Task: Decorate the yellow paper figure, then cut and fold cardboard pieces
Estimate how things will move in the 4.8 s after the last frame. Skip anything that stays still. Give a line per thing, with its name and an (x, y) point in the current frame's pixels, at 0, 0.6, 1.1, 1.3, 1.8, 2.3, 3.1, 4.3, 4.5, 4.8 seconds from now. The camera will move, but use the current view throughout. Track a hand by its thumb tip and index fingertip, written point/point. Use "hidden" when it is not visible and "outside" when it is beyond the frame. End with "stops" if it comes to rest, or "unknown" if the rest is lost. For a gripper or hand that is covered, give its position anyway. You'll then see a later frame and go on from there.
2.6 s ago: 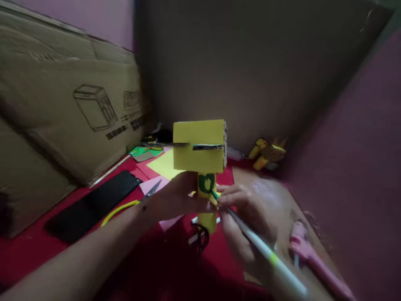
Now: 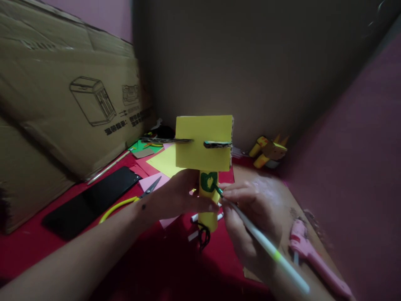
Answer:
left hand: (215, 183)/(223, 174) (217, 208)/(222, 176) (214, 177)/(221, 170) (215, 182)/(222, 173) (220, 210)/(226, 180) (218, 206)/(224, 183) (219, 208)/(222, 180) (220, 210)/(223, 180) stops
right hand: (227, 204)/(224, 203) (225, 203)/(225, 198) (224, 207)/(221, 207) (223, 206)/(221, 207) (226, 201)/(227, 195) (224, 206)/(222, 207) (227, 201)/(226, 195) (227, 200)/(226, 195) (228, 200)/(226, 196) (226, 203)/(224, 203)

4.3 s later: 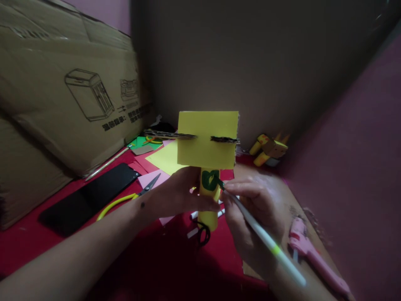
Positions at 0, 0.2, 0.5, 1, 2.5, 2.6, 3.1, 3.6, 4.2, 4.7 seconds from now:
left hand: (220, 208)/(224, 178) (220, 208)/(225, 177) (221, 210)/(227, 178) (219, 209)/(215, 189) (216, 206)/(214, 188) (216, 207)/(214, 189) (220, 208)/(219, 185) (217, 206)/(212, 193) stops
right hand: (228, 198)/(228, 193) (228, 198)/(227, 195) (227, 201)/(225, 201) (227, 201)/(227, 198) (226, 201)/(225, 201) (226, 202)/(225, 203) (227, 200)/(227, 197) (225, 202)/(225, 202) stops

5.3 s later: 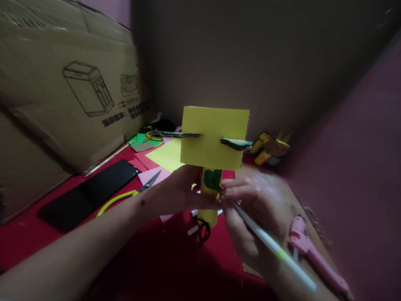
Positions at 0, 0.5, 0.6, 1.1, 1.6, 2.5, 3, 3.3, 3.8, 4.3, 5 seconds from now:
yellow paper and cardboard animal figure: (212, 166) (212, 166) (212, 166) (205, 158) (206, 157) (202, 153) (201, 148) (207, 148) (213, 148) (206, 146) (204, 151)
white marker with green tip: (265, 237) (268, 240) (268, 240) (279, 226) (275, 218) (278, 222) (237, 204) (241, 200) (242, 202) (271, 220) (248, 216)
left hand: (220, 204)/(214, 193) (216, 204)/(214, 192) (216, 205)/(215, 190) (212, 204)/(219, 167) (215, 199)/(220, 162) (213, 193)/(216, 157) (216, 179)/(207, 149) (215, 175)/(210, 157) (217, 174)/(214, 158) (212, 170)/(212, 164) (210, 178)/(210, 168)
right hand: (228, 202)/(227, 201) (228, 203)/(227, 205) (228, 204)/(227, 206) (238, 194)/(240, 191) (237, 190)/(238, 187) (246, 187)/(238, 182) (212, 195)/(221, 176) (215, 193)/(224, 176) (215, 195)/(226, 176) (244, 187)/(232, 190) (222, 201)/(229, 185)

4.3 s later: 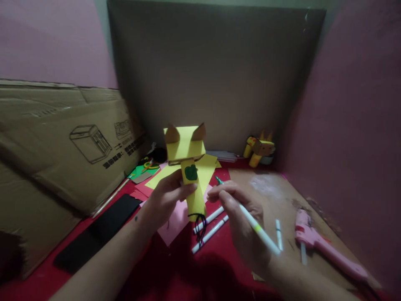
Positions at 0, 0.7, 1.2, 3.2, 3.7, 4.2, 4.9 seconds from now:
yellow paper and cardboard animal figure: (189, 166) (189, 170) (190, 172) hidden (194, 178) (193, 181) (195, 181)
white marker with green tip: (248, 217) (237, 219) (262, 249) (264, 234) (261, 256) (256, 256) (245, 266)
left hand: (198, 184)/(198, 180) (199, 192)/(199, 183) (200, 196)/(200, 180) unknown
right hand: (221, 193)/(213, 198) (212, 210)/(216, 195) (229, 214)/(225, 200) (240, 203)/(236, 201) (229, 227)/(227, 223) (227, 228)/(224, 222) (218, 240)/(215, 232)

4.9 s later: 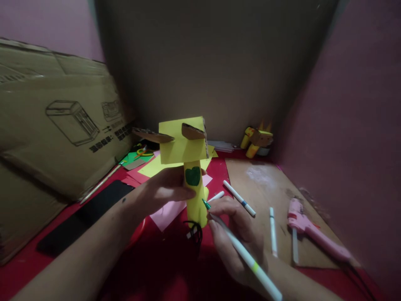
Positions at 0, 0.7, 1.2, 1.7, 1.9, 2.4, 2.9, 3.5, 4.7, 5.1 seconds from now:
yellow paper and cardboard animal figure: (191, 166) (175, 157) (174, 157) (174, 156) (182, 166) (192, 175) stops
white marker with green tip: (241, 250) (250, 246) (247, 235) (251, 241) (259, 245) (259, 255) (261, 253) (259, 248) (263, 254) (263, 254)
left hand: (196, 194)/(205, 174) (179, 185)/(188, 164) unknown
right hand: (214, 225)/(212, 217) (222, 217)/(222, 209) (222, 213)/(221, 204) (219, 214)/(221, 210) (219, 220)/(220, 218) (214, 230)/(216, 230) (220, 229)/(218, 226) (216, 226)/(216, 222) (216, 230)/(219, 230) (216, 232)/(218, 230)

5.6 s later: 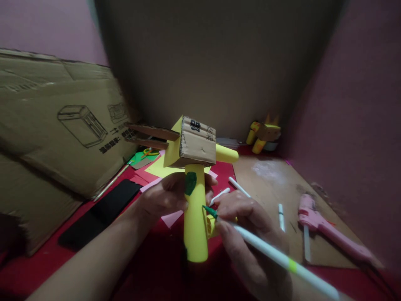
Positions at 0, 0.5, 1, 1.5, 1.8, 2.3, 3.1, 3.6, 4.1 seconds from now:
white marker with green tip: (268, 251) (269, 251) (273, 241) (270, 243) (277, 249) (271, 255) (265, 251) (273, 243) (272, 242)
left hand: (185, 208)/(213, 182) (182, 209)/(214, 182) (184, 208)/(214, 181) (184, 206)/(213, 184) (182, 204)/(210, 183) (187, 208)/(211, 185) (190, 213)/(213, 186) (183, 183)/(211, 183) (185, 173)/(213, 184)
right hand: (222, 226)/(222, 224) (220, 225)/(221, 226) (227, 220)/(226, 222) (223, 220)/(225, 228) (223, 228)/(232, 246) (219, 234)/(218, 242) (219, 229)/(219, 241) (224, 223)/(228, 233) (225, 220)/(228, 234)

